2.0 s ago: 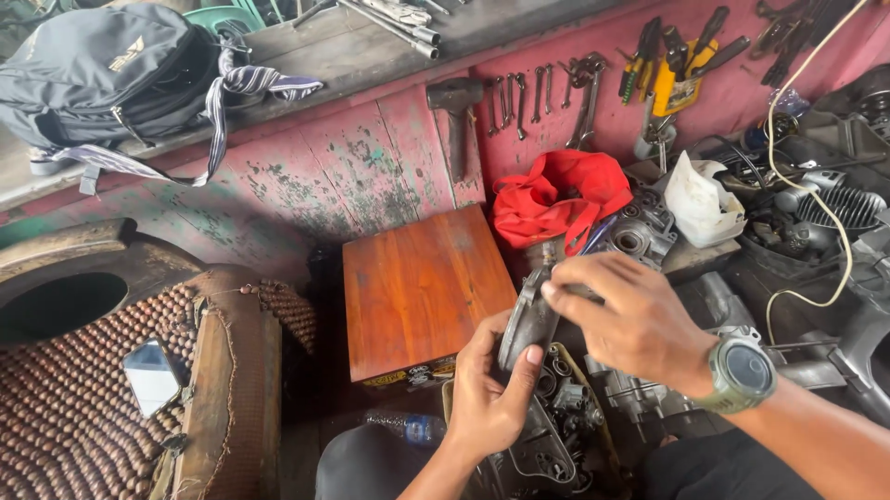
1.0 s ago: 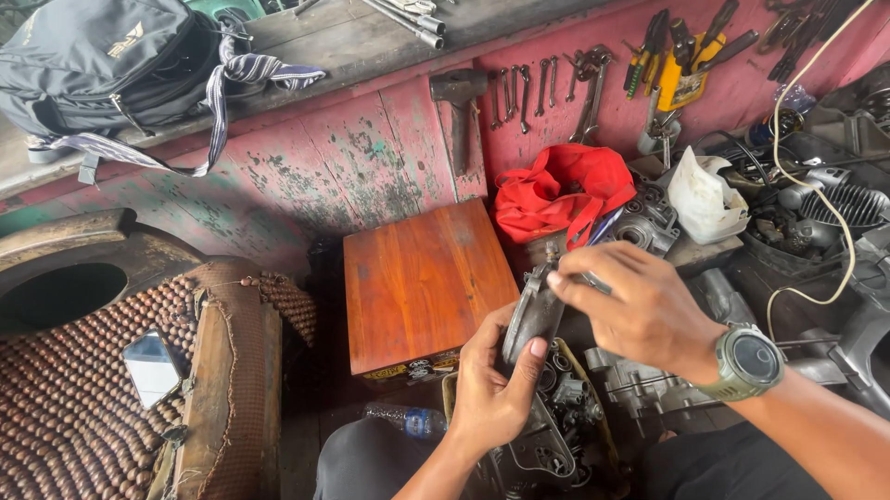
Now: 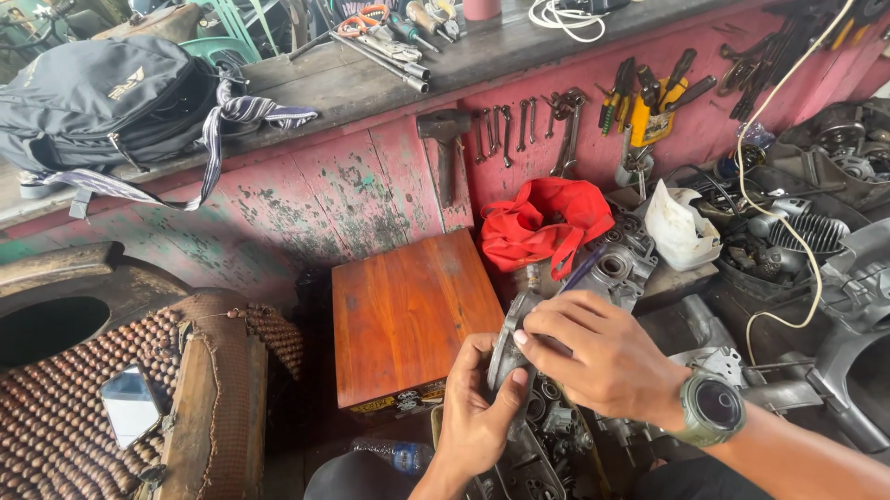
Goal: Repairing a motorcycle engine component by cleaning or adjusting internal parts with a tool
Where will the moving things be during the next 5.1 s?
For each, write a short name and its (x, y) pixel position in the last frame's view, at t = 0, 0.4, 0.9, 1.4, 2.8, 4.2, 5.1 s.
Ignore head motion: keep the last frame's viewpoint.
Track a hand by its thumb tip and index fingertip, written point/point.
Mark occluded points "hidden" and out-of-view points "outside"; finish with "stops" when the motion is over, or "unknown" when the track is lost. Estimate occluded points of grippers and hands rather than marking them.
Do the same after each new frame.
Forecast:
left hand: (523, 371)/(514, 357) (523, 369)/(514, 359) (524, 367)/(512, 360) (533, 368)/(513, 362) (529, 366)/(508, 361) (529, 370)/(505, 361) (531, 376)/(504, 376)
right hand: (537, 354)/(527, 344) (564, 318)/(536, 315) (548, 339)/(524, 337) (540, 352)/(521, 346) (545, 333)/(525, 328) (542, 318)/(536, 312) (559, 315)/(552, 304)

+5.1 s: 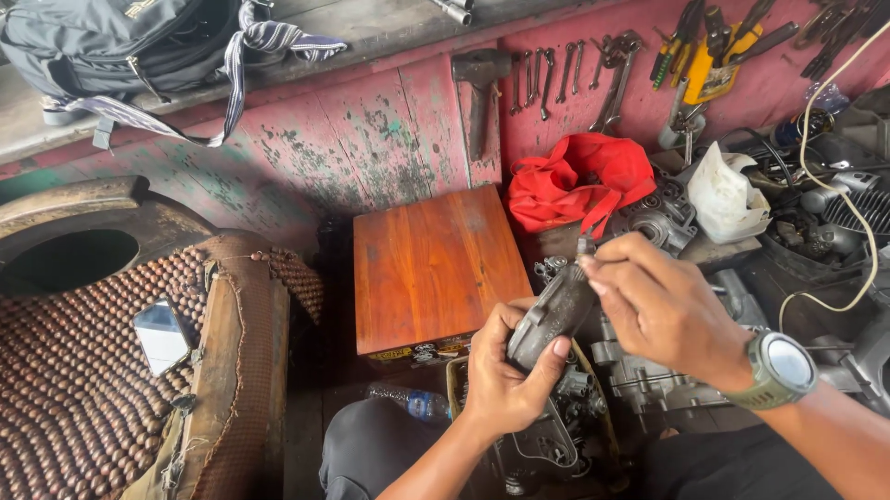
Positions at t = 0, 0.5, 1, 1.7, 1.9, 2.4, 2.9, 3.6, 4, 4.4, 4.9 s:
grey metal engine cover: (555, 314) (549, 313) (540, 303) (546, 307) (540, 306) (549, 312) (559, 321) (589, 299) stops
small blue-handled brush: hidden hidden (645, 236) (612, 273) (609, 270) (611, 262) (603, 276) (634, 264) (639, 264) (632, 264) (648, 251)
left hand: (564, 342)/(533, 339) (568, 342)/(534, 344) (546, 330)/(511, 338) (554, 340)/(521, 344) (552, 335)/(512, 346) (564, 341)/(522, 353) (576, 346)/(549, 350) (618, 335)/(585, 337) (616, 336)/(580, 338) (613, 341)/(582, 342) (604, 341)/(568, 346)
right hand: (600, 281)/(592, 269) (575, 317)/(576, 302) (659, 243)/(646, 223) (602, 278)/(611, 275) (594, 284)/(604, 280) (598, 268)/(599, 258) (589, 276)/(585, 268) (622, 270)/(621, 264) (625, 267)/(622, 256) (620, 259)/(616, 251) (638, 242)/(636, 238)

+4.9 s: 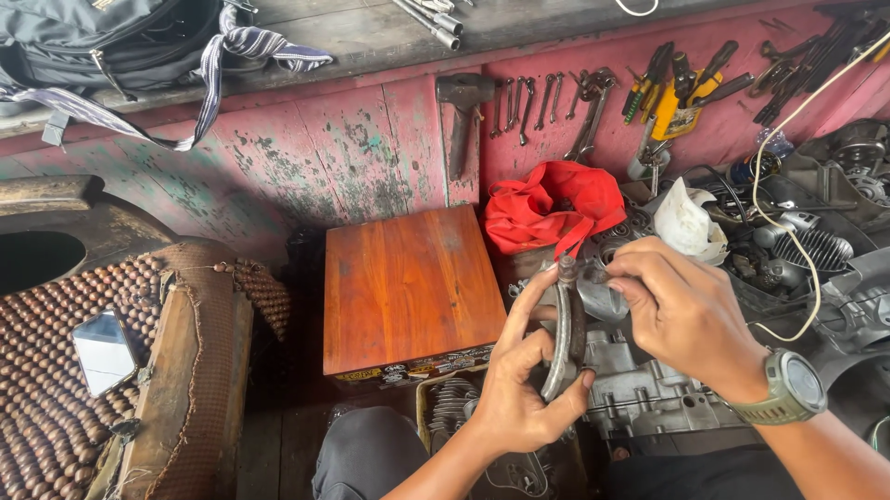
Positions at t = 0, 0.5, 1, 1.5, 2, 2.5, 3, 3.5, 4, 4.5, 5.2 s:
grey metal engine cover: (567, 331) (567, 331) (564, 331) (562, 329) (563, 331) (557, 326) (556, 325) (554, 324) (552, 323) (548, 322) (552, 329)
small blue-handled brush: (629, 285) (617, 298) (617, 306) (616, 314) (615, 323) (654, 319) (642, 330) (642, 329) (640, 323) (635, 309) (629, 289)
left hand: (586, 375)/(550, 378) (586, 377)/(552, 375) (584, 374)/(544, 374) (577, 369)/(538, 372) (574, 373)/(538, 375) (568, 367)/(535, 365) (566, 367)/(536, 368) (563, 365)/(533, 365) (563, 362)/(537, 359) stops
right hand: (619, 275)/(617, 271) (608, 295)/(610, 290) (608, 307)/(608, 316) (596, 342)/(604, 347) (604, 324)/(599, 321) (590, 327)/(623, 347) (581, 337)/(595, 333) (585, 326)/(591, 325) (587, 317)/(595, 317) (579, 332)/(593, 330) (598, 302)/(590, 306)

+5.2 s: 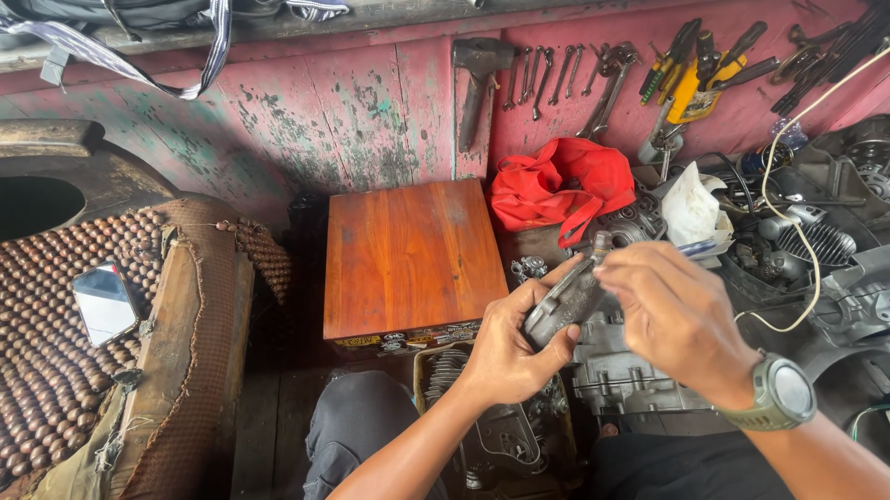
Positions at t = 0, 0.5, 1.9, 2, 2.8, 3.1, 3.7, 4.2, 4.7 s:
small blue-handled brush: (647, 264) (633, 268) (634, 264) (631, 266) (633, 259) (629, 259) (625, 264) (637, 253) (641, 246)
left hand: (575, 330)/(546, 325) (576, 334)/(547, 327) (572, 339)/(541, 338) (573, 339)/(543, 336) (576, 344)/(563, 333) (580, 338)/(553, 336) stops
right hand: (614, 276)/(605, 279) (603, 306)/(595, 306) (613, 315)/(599, 303) (607, 327)/(590, 312) (630, 298)/(598, 297) (622, 305)/(591, 297) (623, 304)/(588, 299) (632, 291)/(606, 287) (643, 287)/(608, 278)

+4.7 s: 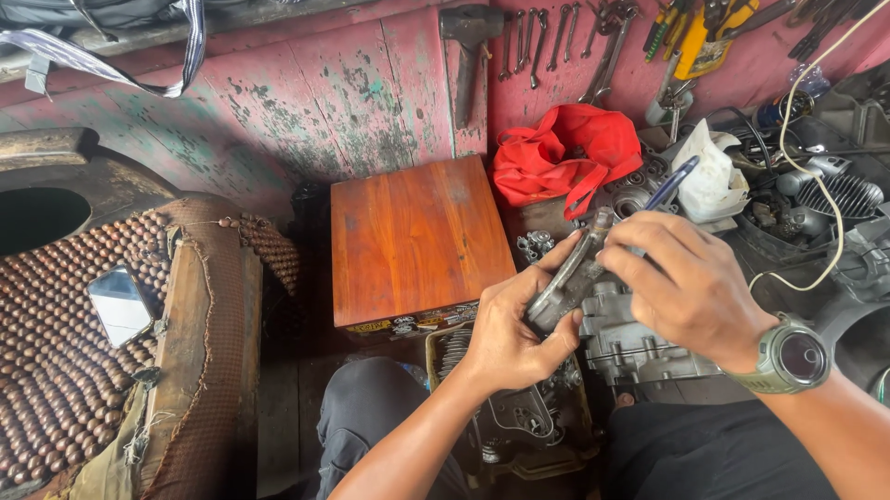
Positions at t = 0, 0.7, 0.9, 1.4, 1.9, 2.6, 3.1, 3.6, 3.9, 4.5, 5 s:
grey metal engine cover: (565, 282) (565, 286) (567, 284) (565, 284) (567, 280) (566, 279) (556, 265) (556, 260) (556, 259) (556, 256) (562, 266)
small blue-handled brush: (640, 215) (624, 232) (641, 213) (616, 242) (618, 271) hidden hidden hidden hidden hidden hidden
right hand: (644, 258)/(606, 251) (615, 295)/(587, 280) (630, 264)/(606, 258) (622, 303)/(591, 296) (602, 276)/(616, 277) (599, 295)/(616, 289) (609, 271)/(623, 283) (594, 281)/(621, 303) (589, 280)/(616, 307) (597, 277)/(631, 309) (588, 292)/(617, 317)

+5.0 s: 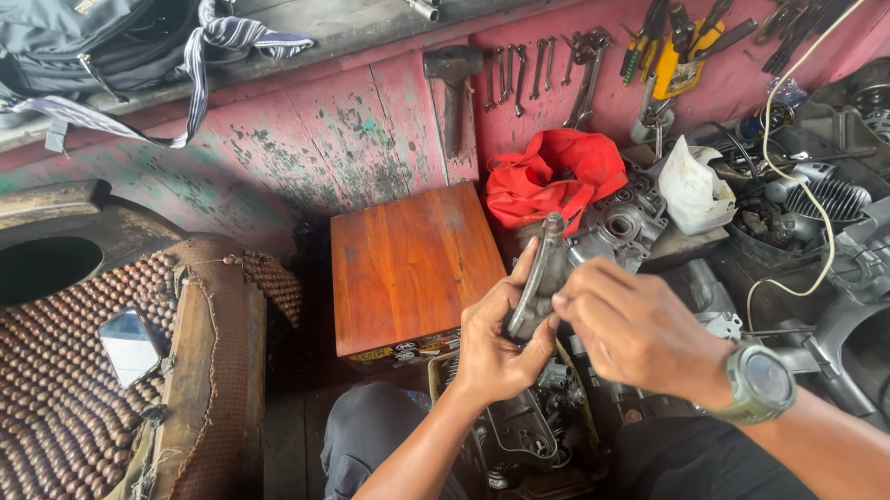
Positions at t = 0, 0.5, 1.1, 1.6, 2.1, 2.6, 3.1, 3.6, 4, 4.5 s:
grey metal engine cover: (540, 282) (538, 288) (540, 295) (541, 288) (527, 286) (529, 295) (533, 281) (544, 283) (550, 288) (556, 294)
left hand: (552, 319)/(526, 325) (552, 327)/(525, 332) (555, 331)/(519, 337) (554, 325)/(519, 331) (530, 294)/(509, 311) (480, 262)/(522, 264) (500, 266)/(515, 291) (515, 282)/(527, 309) (524, 293)/(536, 314) (530, 302)/(538, 321)
right hand: (563, 305)/(592, 328) (574, 318)/(582, 321) (565, 313)/(586, 321) (583, 273)/(594, 276) (586, 276)/(561, 256) (588, 262)/(565, 238) (571, 265)/(552, 245) (574, 271)/(554, 254) (580, 275)/(560, 260) (589, 258)/(570, 233)

